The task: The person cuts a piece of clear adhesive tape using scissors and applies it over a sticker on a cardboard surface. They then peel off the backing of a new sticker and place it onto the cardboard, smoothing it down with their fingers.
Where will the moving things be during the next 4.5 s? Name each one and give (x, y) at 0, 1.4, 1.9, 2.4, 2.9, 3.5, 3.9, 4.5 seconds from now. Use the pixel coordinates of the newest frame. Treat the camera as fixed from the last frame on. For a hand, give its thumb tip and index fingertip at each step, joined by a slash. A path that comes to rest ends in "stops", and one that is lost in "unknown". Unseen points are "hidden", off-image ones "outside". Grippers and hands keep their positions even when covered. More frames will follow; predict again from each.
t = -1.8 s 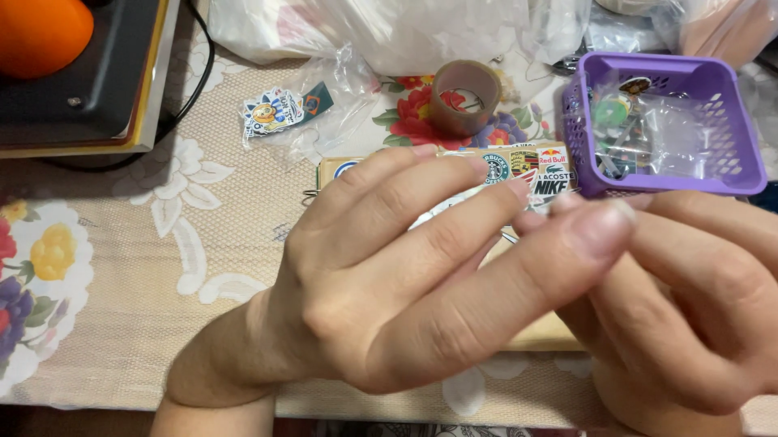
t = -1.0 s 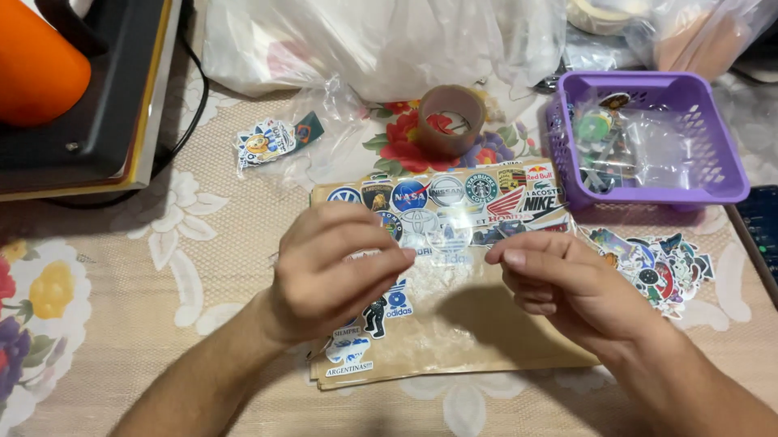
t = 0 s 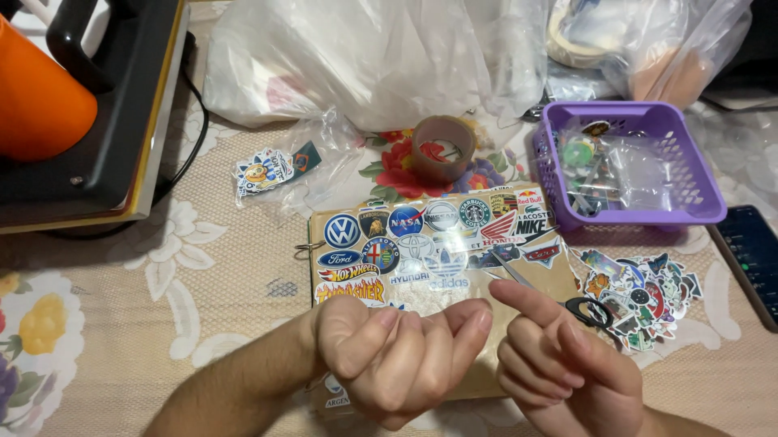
black-handled scissors: (550, 295) (544, 300) (553, 305) (578, 326) (520, 376) (490, 352) (490, 344) (504, 334)
piece of clear tape: (489, 297) (467, 257) (471, 279) (485, 274) (502, 279) (481, 268) (479, 264) (473, 254)
left hand: (478, 311)/(481, 314) (456, 274)/(451, 266) (456, 287)/(454, 283) (467, 287)/(469, 285) (480, 295)/(492, 284) (470, 275)/(481, 271) (465, 273)/(468, 265) (462, 256)/(435, 204)
right hand: (564, 333)/(490, 288) (568, 321)/(558, 284) (569, 334)/(554, 299) (604, 364)/(586, 318) (480, 413)/(506, 371) (452, 382)/(479, 355) (455, 370)/(480, 352) (488, 372)/(504, 339)

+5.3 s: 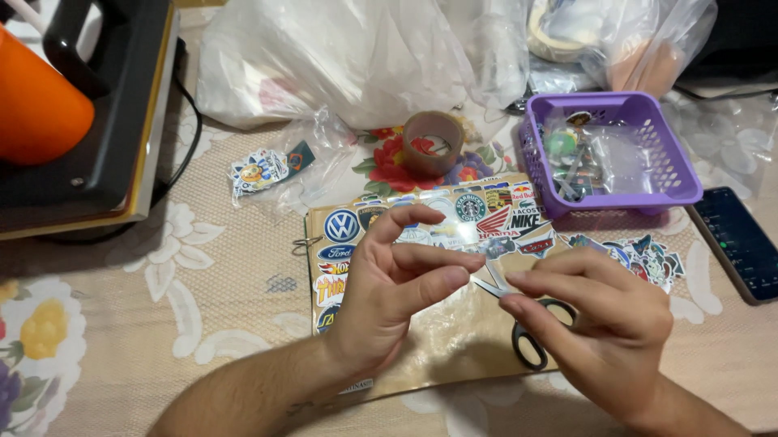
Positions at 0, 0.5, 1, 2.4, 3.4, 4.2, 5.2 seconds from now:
piece of clear tape: (486, 267) (445, 252) (462, 280) (467, 291) (462, 294) (469, 285) (468, 285)
small clear tape snippet: (450, 221) (404, 192) hidden hidden hidden hidden hidden
left hand: (463, 276)/(438, 221) (430, 265)/(397, 194) (376, 424)/(434, 313) (460, 298)/(401, 290) outside/(457, 317) outside/(448, 330) (415, 409)/(446, 305)
right hand: (504, 299)/(515, 278) (451, 257)/(461, 250) (486, 278)/(478, 282) (478, 308)/(475, 302) (492, 291)/(465, 296) (492, 283)/(481, 275) (475, 300)/(479, 302)

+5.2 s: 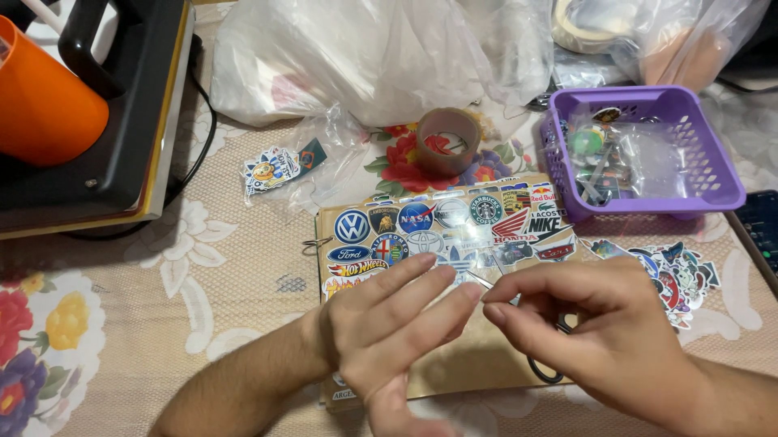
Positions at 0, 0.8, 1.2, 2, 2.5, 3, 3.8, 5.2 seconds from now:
piece of clear tape: (483, 299) (501, 296) (480, 300) (473, 304) (478, 306) (477, 312) (484, 297) (490, 297)
small clear tape snippet: hidden hidden hidden (468, 182) (471, 186) (475, 198) (460, 199) (451, 201)
left hand: (423, 434)/(459, 319) (476, 325)/(485, 308) (461, 293)/(472, 252) (466, 304)/(459, 184) (470, 306)/(463, 191) (469, 307)/(467, 202) (472, 300)/(443, 207) (477, 319)/(436, 216)
right hand: (490, 313)/(494, 315) (489, 309)/(501, 302) (491, 306)/(495, 310) (508, 333)/(488, 306) (496, 320)/(490, 310) (509, 344)/(489, 316) (494, 314)/(495, 301) (502, 313)/(502, 299)

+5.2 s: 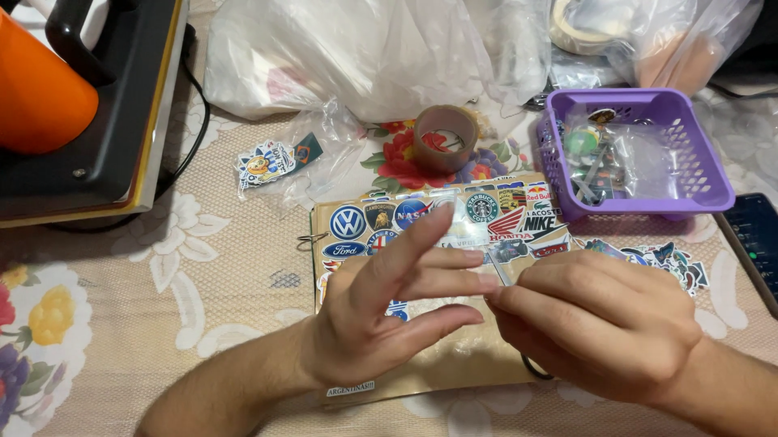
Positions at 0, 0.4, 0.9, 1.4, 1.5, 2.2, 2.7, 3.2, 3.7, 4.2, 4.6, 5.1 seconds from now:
piece of clear tape: (490, 295) (485, 306) (483, 309) (483, 304) (480, 300) (476, 280) (455, 278) (460, 288) stops
small clear tape snippet: (452, 198) (464, 380) (481, 421) (452, 190) (449, 186) (438, 160) hidden hidden hidden hidden hidden hidden
green and white sticker: hidden hidden hidden hidden hidden hidden (631, 299) (631, 299) (643, 294) (705, 284) hidden hidden
Minnie Mouse sticker: hidden hidden hidden hidden hidden hidden hidden hidden hidden (602, 282) (619, 284) (643, 289)
left hand: (476, 317)/(438, 212) (454, 372)/(445, 373) (474, 426)/(471, 397) (474, 305)/(438, 202) (474, 305)/(436, 199) (470, 289)/(430, 168) (450, 283)/(429, 180) (449, 291)/(448, 216) (450, 284)/(450, 217) (451, 286)/(452, 221) (454, 286)/(453, 220) (448, 282)/(449, 212)
right hand: (502, 311)/(501, 297) (494, 312)/(501, 315) (491, 316)/(496, 310) (491, 309)/(490, 305) (487, 303)/(494, 301) (560, 311)/(549, 255) outside (667, 317)/(669, 314) (633, 296)/(653, 298) (707, 283)/(735, 271) (600, 294)/(605, 263) (609, 290)/(617, 271)

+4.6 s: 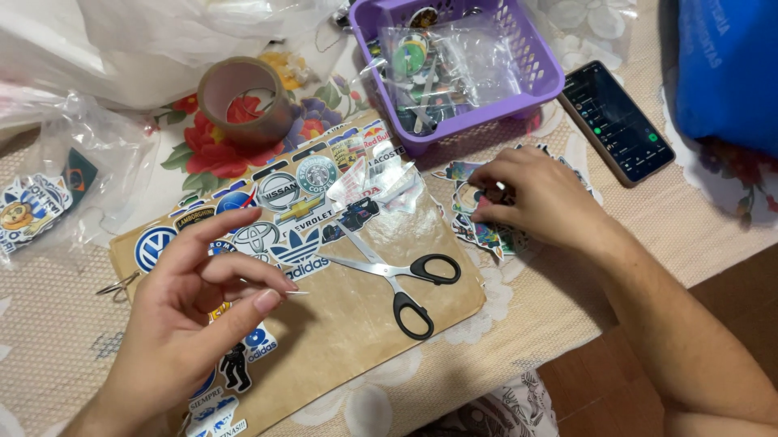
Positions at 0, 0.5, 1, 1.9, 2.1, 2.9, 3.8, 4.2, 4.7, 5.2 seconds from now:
piece of clear tape: (297, 293) (287, 291) (271, 290) outside outside hidden hidden hidden hidden hidden
middle-finger hand sticker: hidden hidden (472, 160) (245, 436) outside (230, 367) (288, 370) (262, 392) (259, 397) (250, 408)
Minnie Mouse sticker: (489, 203) (507, 203) (513, 226) stops
left hand: (274, 294)/(257, 212) (261, 295)/(241, 208) (249, 300)/(222, 207) outside outside (216, 367)/(112, 280) (236, 407)/(218, 315) (244, 422)/(217, 315) stops
right hand: (472, 221)/(472, 186) (480, 213)/(484, 190) (474, 182)/(471, 169) (314, 418)/(305, 407) (316, 414)/(307, 404) (284, 358)/(289, 332) (302, 366)/(306, 364) (279, 395)/(285, 396) (276, 403)/(267, 382) (266, 411)/(254, 394)

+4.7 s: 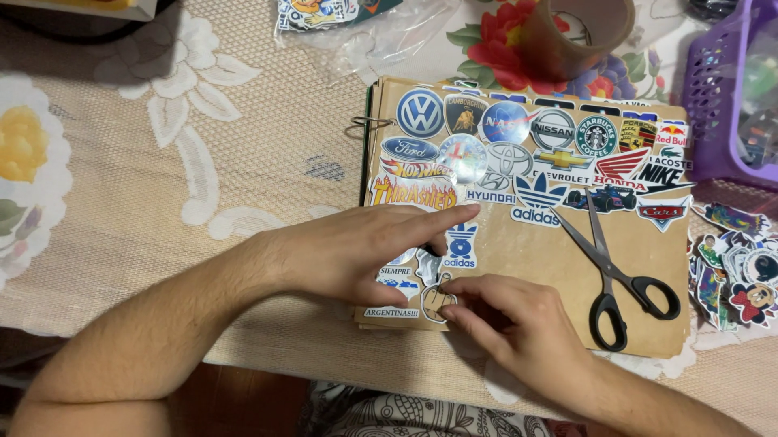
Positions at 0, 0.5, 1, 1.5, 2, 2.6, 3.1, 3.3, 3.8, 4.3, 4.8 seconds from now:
small clear tape snippet: hidden hidden hidden hidden (712, 218) outside outside outside outside (714, 209) (620, 193)
middle-finger hand sticker: (436, 300) (431, 305) (431, 304) (430, 303) (458, 317) stops
left hand: (406, 311)/(472, 210) (405, 314)/(476, 210) (407, 312)/(476, 214) (424, 278)/(472, 189) (687, 221)/(684, 200) outside outside outside outside (697, 198)/(719, 172) (610, 227)/(629, 200)
right hand: (449, 315)/(443, 291) (442, 317)/(432, 294) (445, 324)/(427, 295) (421, 331)/(432, 315) (660, 253)/(642, 229) outside outside outside outside (723, 228)/(721, 229) (621, 202)/(608, 187)

